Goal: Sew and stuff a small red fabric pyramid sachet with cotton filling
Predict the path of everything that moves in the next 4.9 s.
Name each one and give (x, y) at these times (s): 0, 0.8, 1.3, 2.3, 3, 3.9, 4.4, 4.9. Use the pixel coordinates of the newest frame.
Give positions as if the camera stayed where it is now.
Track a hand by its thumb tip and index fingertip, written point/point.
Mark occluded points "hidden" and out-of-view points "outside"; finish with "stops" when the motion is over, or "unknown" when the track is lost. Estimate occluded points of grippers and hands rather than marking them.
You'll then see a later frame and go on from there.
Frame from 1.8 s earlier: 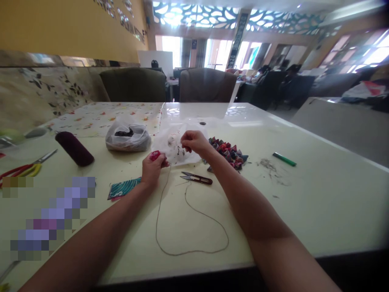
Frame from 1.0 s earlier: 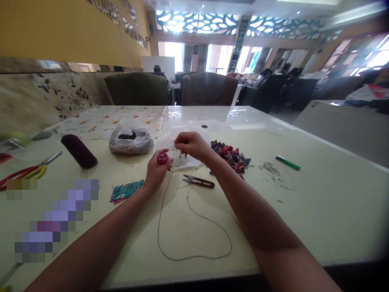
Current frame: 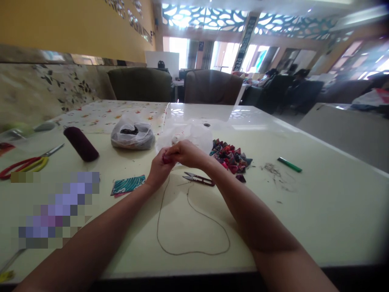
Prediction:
small red fabric sachet: (167, 158) (166, 156) (169, 157) (168, 156) (167, 156) (168, 150) (171, 155) (170, 154)
right hand: (171, 157)/(168, 162) (178, 158)/(168, 161) (178, 164)/(169, 169) (174, 158)/(172, 163) (170, 162)/(168, 165) (171, 147)/(171, 151) (171, 150)/(176, 155) (170, 149)/(173, 152)

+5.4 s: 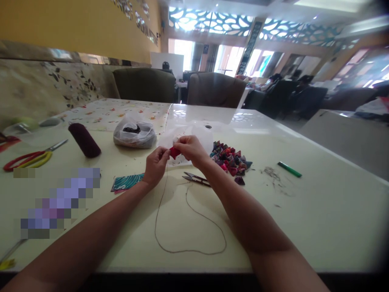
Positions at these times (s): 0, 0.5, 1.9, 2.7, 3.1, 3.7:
small red fabric sachet: (174, 152) (167, 150) (168, 158) (166, 154) (165, 154) (152, 145)
needle with long thread: (187, 234) (193, 229) (199, 225) (196, 226) (198, 224) (203, 221)
left hand: (171, 150)/(169, 157) (174, 150)/(168, 149) (167, 152)/(168, 154) (164, 148)/(165, 149) (165, 146)/(165, 148) (150, 139)/(150, 142)
right hand: (175, 146)/(176, 149) (170, 145)/(174, 150) (167, 160)/(166, 162) (170, 152)/(167, 154) (169, 150)/(170, 155) (167, 150)/(170, 154)

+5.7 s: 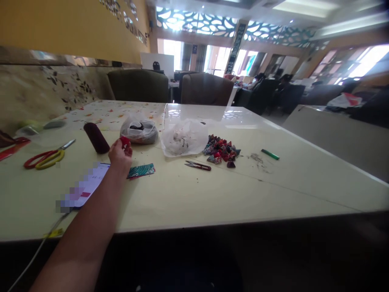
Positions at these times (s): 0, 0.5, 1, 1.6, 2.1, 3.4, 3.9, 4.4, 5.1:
small red fabric sachet: (125, 144) (127, 143) (164, 148) (174, 169) (175, 168) (174, 171) stops
needle with long thread: hidden hidden (217, 187) (191, 175) (191, 172) (178, 172) stops
left hand: (123, 140)/(121, 139) (122, 136)/(121, 137) (168, 144)/(164, 145) (179, 165)/(177, 169) (178, 166)/(178, 166) (177, 170)/(178, 171) (176, 172)/(178, 173) (177, 170)/(179, 173) (178, 169)/(178, 174)

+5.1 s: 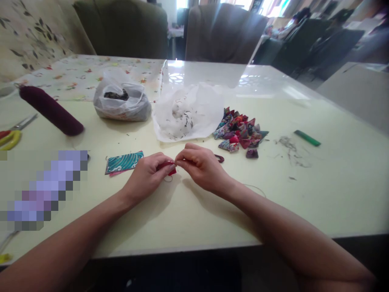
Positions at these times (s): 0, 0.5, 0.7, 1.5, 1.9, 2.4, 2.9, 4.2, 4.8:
left hand: (175, 165)/(175, 172) (174, 166)/(175, 172) (173, 166)/(174, 172) (175, 166)/(176, 174) (175, 167)/(176, 172) (174, 160)/(167, 163) (172, 157)/(168, 164) (175, 162)/(173, 165) (176, 162)/(173, 166)
right hand: (177, 161)/(177, 169) (178, 161)/(177, 169) (178, 162)/(178, 170) (174, 164)/(177, 168) (175, 162)/(178, 168) (178, 154)/(180, 159) (170, 164)/(175, 168) (182, 163)/(180, 168) (176, 158)/(179, 163)

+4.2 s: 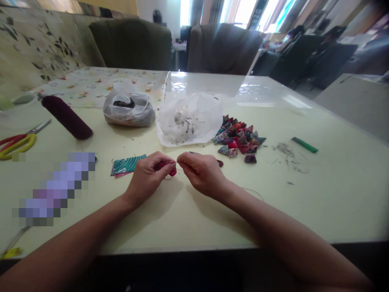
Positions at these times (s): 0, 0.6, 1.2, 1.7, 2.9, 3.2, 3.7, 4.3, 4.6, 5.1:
small red fabric sachet: (172, 170) (173, 170) (173, 168) (171, 168) (170, 160) (165, 158) (165, 157) (162, 158) stops
needle with long thread: (177, 168) (179, 169) (184, 172) (174, 176) (243, 188) (243, 188) (193, 176) stops
left hand: (177, 164)/(175, 167) (177, 165)/(175, 168) (175, 162)/(173, 163) (173, 157)/(170, 163) (176, 163)/(176, 153) (173, 160)/(168, 151) (171, 157)/(169, 152) (169, 154)/(163, 155) (167, 154)/(163, 155) (165, 152)/(162, 154)
right hand: (183, 165)/(181, 171) (178, 161)/(180, 165) (180, 156)/(183, 162) (174, 165)/(178, 169) (178, 162)/(174, 166) (172, 165)/(178, 155) (185, 150)/(185, 156) (203, 132)/(199, 134) (188, 129)/(186, 118) (180, 133)/(177, 128)

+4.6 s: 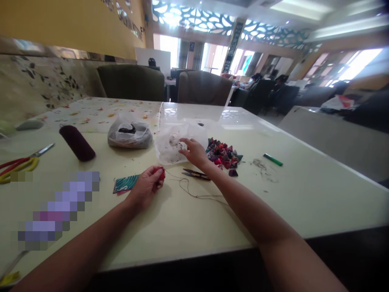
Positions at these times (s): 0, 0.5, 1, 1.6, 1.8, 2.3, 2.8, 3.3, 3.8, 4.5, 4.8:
small red fabric sachet: (161, 174) (160, 173) (158, 174) (166, 157) (163, 153) (159, 156) (155, 157) (160, 161) (158, 157) (160, 155) (164, 156)
tuft of white cotton filling: hidden hidden (178, 146) (172, 148) (169, 147) (166, 152) (158, 149) (163, 151) (161, 151) (163, 151) hidden
left hand: (167, 170)/(163, 171) (165, 169)/(162, 171) (164, 165)/(160, 172) (173, 148)/(169, 152) (171, 148)/(167, 151) (168, 152)/(165, 153) (161, 148)/(152, 154) (166, 149)/(159, 155) (155, 145)/(159, 151) (159, 141)/(160, 151) (163, 142)/(166, 153)
right hand: (182, 150)/(180, 141) (175, 153)/(172, 149) (179, 148)/(178, 151) (173, 146)/(175, 148) (170, 148)/(170, 147) (171, 151)/(172, 153) (187, 142)/(186, 145) (165, 150)/(165, 149) (167, 148)/(167, 150) (165, 150)/(168, 150) (167, 154)/(164, 147)

